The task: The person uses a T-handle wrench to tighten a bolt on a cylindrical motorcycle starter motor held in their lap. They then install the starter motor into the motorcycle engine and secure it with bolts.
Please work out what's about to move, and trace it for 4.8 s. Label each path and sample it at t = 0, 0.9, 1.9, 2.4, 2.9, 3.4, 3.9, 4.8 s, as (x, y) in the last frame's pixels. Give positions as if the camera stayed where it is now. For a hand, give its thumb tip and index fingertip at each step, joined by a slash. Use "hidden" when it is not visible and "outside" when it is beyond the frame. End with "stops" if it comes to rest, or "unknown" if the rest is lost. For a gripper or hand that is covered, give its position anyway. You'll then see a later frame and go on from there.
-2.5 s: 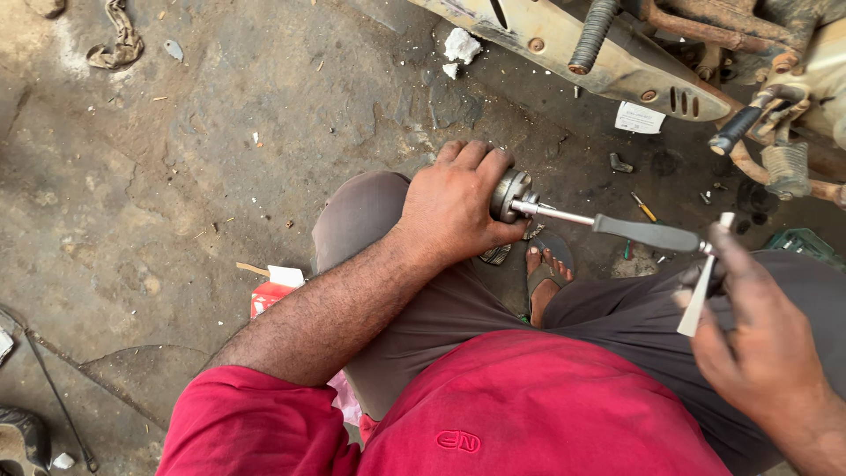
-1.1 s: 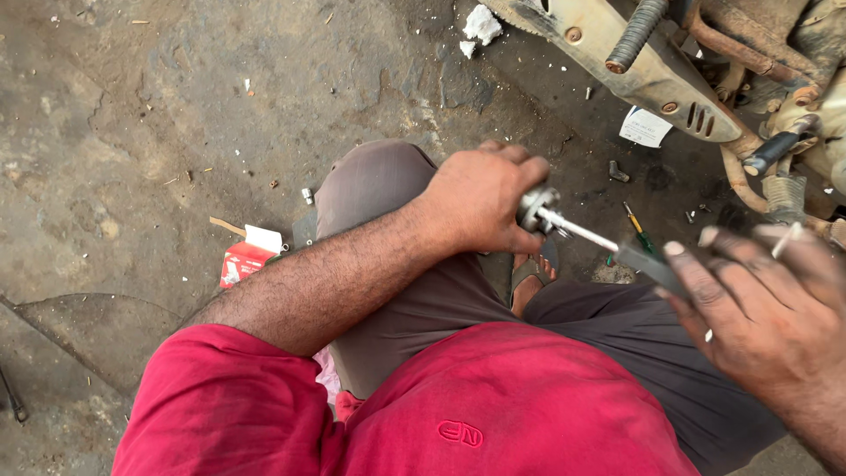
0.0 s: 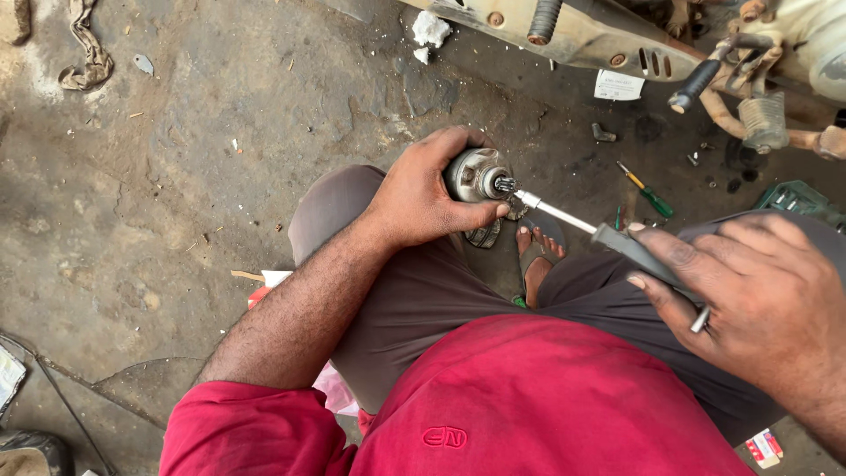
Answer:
cylindrical metal starter motor: (473, 175) (470, 181) (484, 180) (484, 173) (492, 181) (480, 169) (493, 169) (479, 172)
T-handle socket wrench with black grip: (624, 247) (600, 232) (617, 175) (604, 167) (628, 195) (592, 162) (612, 182) (572, 174)
left hand: (499, 214)/(488, 151) (493, 216)/(481, 155) (501, 214)/(490, 175) (503, 208)/(495, 161) (506, 218)/(492, 163) (499, 201)/(484, 149) (511, 207)/(496, 156) (493, 206)/(480, 156)
right hand: (644, 284)/(648, 231) (646, 265)/(616, 218) (674, 148)/(676, 127) (713, 71)/(601, 65) (676, 197)/(643, 177) (653, 98)/outside (691, 57)/(597, 2) (654, 120)/(649, 41)

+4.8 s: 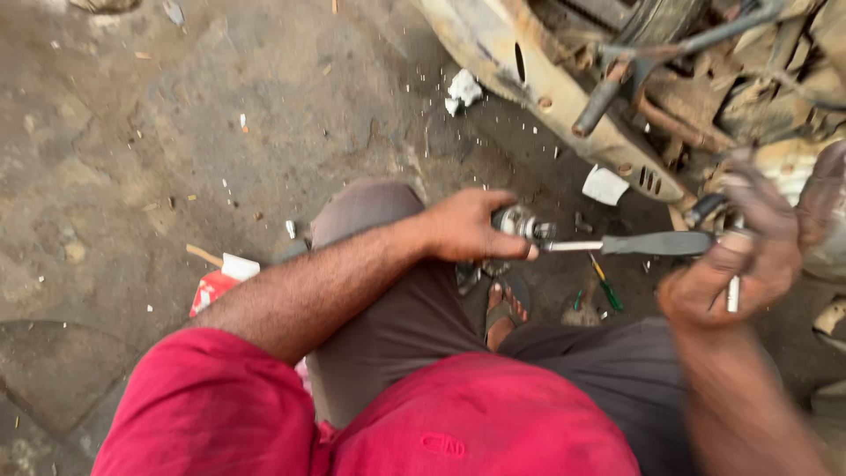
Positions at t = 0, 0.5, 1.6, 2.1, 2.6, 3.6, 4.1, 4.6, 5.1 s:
cylindrical metal starter motor: (514, 222) (503, 229) (510, 227) (520, 230) (506, 270) (513, 248) (509, 220) (525, 231) (507, 236)
T-handle socket wrench with black grip: (640, 245) (643, 261) (618, 276) (672, 261) (683, 221) (600, 304) (592, 301) (701, 324) (612, 290)
left hand: (526, 255)/(513, 209) (517, 263)/(517, 220) (523, 265)/(513, 216) (534, 261)/(539, 238) (512, 261)/(552, 256) (518, 281)/(516, 210) (508, 259)/(531, 158) (532, 269)/(544, 137) (519, 271)/(524, 221)
right hand: (730, 222)/(729, 164) (724, 207)/(678, 148) (671, 280)/(655, 242) (802, 215)/(750, 161) (813, 180)/(752, 149) (629, 337)/(633, 299) (608, 318)/(589, 299) (839, 357)/(757, 299) (644, 325)/(642, 274)

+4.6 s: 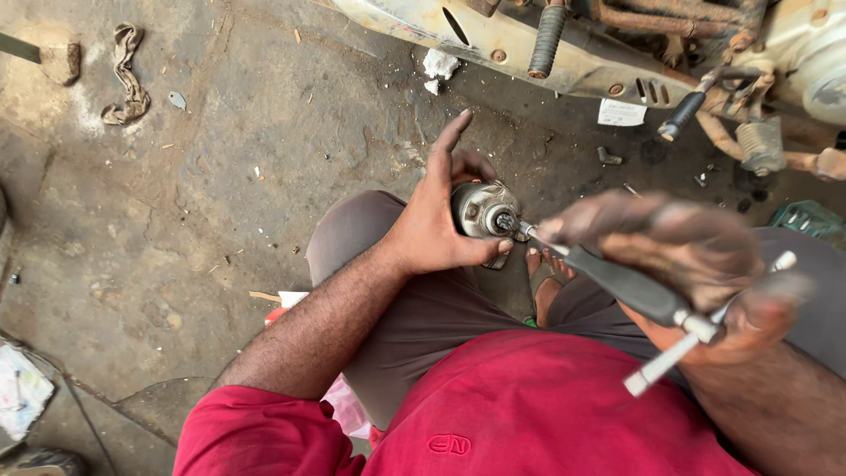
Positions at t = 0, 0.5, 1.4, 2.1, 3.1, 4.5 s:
T-handle socket wrench with black grip: (615, 280) (584, 245) (593, 265) (585, 259) (568, 246) (562, 262)
left hand: (502, 244)/(465, 111) (496, 248)/(491, 195) (483, 233)/(480, 169) (493, 234)/(485, 168) (485, 238)/(472, 181) (489, 247)/(478, 193)
right hand: (782, 280)/(656, 242) (627, 272)/(610, 220) (620, 290)/(591, 272) (608, 291)/(601, 244) (608, 287)/(594, 238) (584, 292)/(571, 247)

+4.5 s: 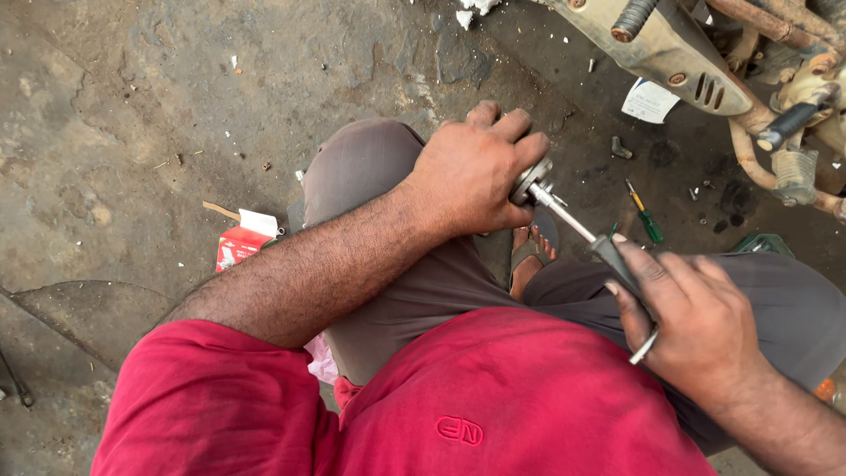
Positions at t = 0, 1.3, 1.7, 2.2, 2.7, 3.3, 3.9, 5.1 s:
cylindrical metal starter motor: (530, 181) (543, 192) (549, 168) (537, 160) (538, 165) (529, 170) (536, 138) (579, 155)
T-handle socket wrench with black grip: (605, 251) (597, 172) (596, 170) (655, 249) (652, 232) (608, 242) (673, 218) (710, 135)
left hand: (523, 216)/(530, 154) (545, 232)/(550, 158) (548, 204)/(568, 121) (545, 196)/(561, 117) (545, 197)/(558, 119) (529, 195)/(551, 125) (550, 178)/(556, 89) (591, 81)/(584, 99)
right hand: (618, 286)/(622, 237) (574, 227)/(585, 204) (599, 208)/(584, 206) (661, 291)/(686, 239) (682, 276)/(671, 224) (644, 287)/(629, 234) (658, 251)/(677, 208) (661, 196)/(668, 171)

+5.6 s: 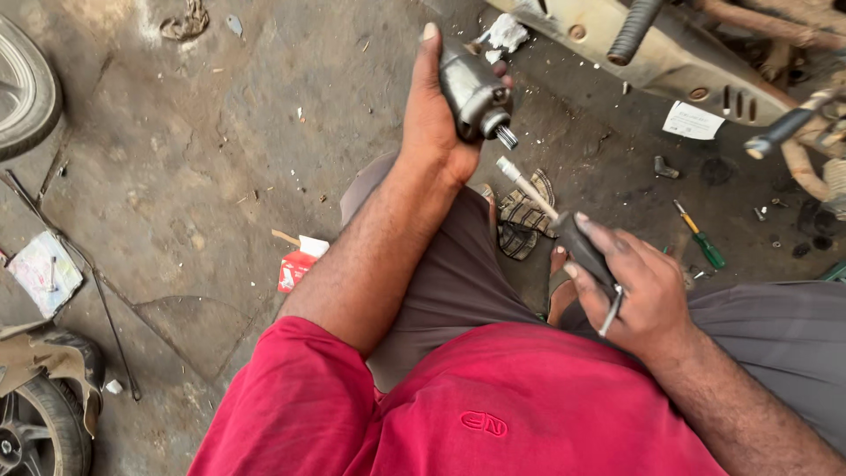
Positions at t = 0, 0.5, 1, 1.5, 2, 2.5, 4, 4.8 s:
cylindrical metal starter motor: (471, 90) (465, 109) (471, 104) (476, 110) (480, 107) (464, 112) (483, 109) (469, 124)
T-handle socket wrench with black grip: (571, 235) (535, 223) (533, 221) (529, 219) (530, 233) (521, 231) (543, 240) (566, 221)
left hand: (430, 38)/(473, 52) (435, 53)/(444, 62) (452, 54)/(444, 55) (461, 57)/(451, 61) (464, 58)/(461, 55) (439, 38)/(455, 52) (465, 41)/(482, 48) (451, 52)/(458, 65)
right hand: (571, 267)/(583, 220) (537, 255)/(542, 206) (530, 253)/(544, 206) (530, 250)/(539, 205) (527, 261)/(542, 222) (524, 258)/(537, 220) (545, 264)/(540, 223) (564, 255)/(577, 205)

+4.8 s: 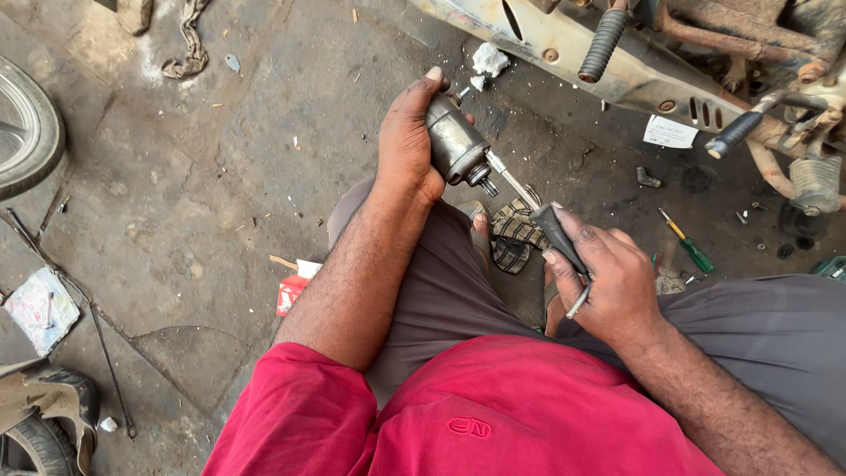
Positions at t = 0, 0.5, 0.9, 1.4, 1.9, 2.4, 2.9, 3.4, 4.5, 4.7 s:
cylindrical metal starter motor: (455, 140) (456, 145) (462, 144) (470, 139) (460, 147) (469, 138) (472, 143) (459, 135) (460, 145) (462, 149)
T-handle socket wrench with black grip: (550, 225) (546, 226) (548, 230) (549, 252) (547, 239) (545, 247) (552, 259) (559, 230) (539, 221) (541, 234)
left hand: (434, 75)/(441, 87) (441, 79)/(445, 90) (451, 86)/(448, 85) (456, 86)/(459, 79) (439, 86)/(445, 94) (444, 73)/(462, 80) (447, 81)/(471, 83) (436, 66)/(444, 78) (447, 78)/(451, 92) (458, 84)/(452, 96)
right hand: (550, 258)/(559, 209) (547, 255)/(552, 208) (541, 264)/(555, 214) (543, 283)/(550, 240) (550, 268)/(551, 229) (547, 285)/(545, 289) (564, 307)/(565, 317) (559, 272)/(549, 253) (549, 271)/(537, 217) (551, 276)/(518, 224)

